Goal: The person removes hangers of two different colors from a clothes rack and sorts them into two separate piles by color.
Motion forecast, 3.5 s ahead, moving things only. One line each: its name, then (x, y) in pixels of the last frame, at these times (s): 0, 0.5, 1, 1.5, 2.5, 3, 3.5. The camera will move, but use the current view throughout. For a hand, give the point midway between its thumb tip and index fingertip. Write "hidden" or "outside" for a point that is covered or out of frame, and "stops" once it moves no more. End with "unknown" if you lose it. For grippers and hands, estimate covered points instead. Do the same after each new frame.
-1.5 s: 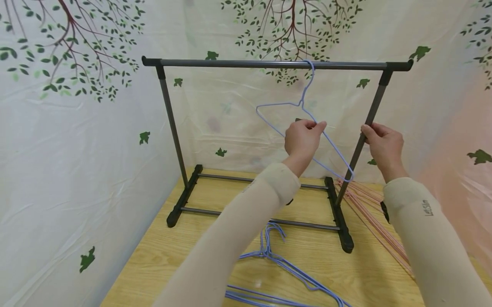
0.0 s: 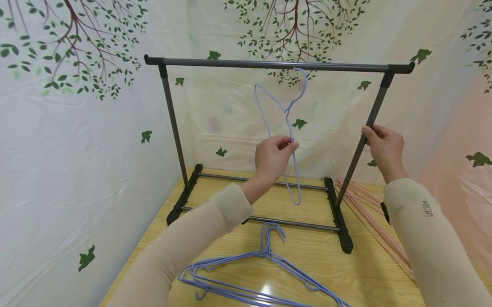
blue wire hanger: (287, 114) (271, 138) (269, 152) (277, 174) (268, 223) (268, 244) (265, 250)
left hand: (298, 143) (275, 166) (257, 173) (253, 180) (246, 226) (246, 246) (244, 253)

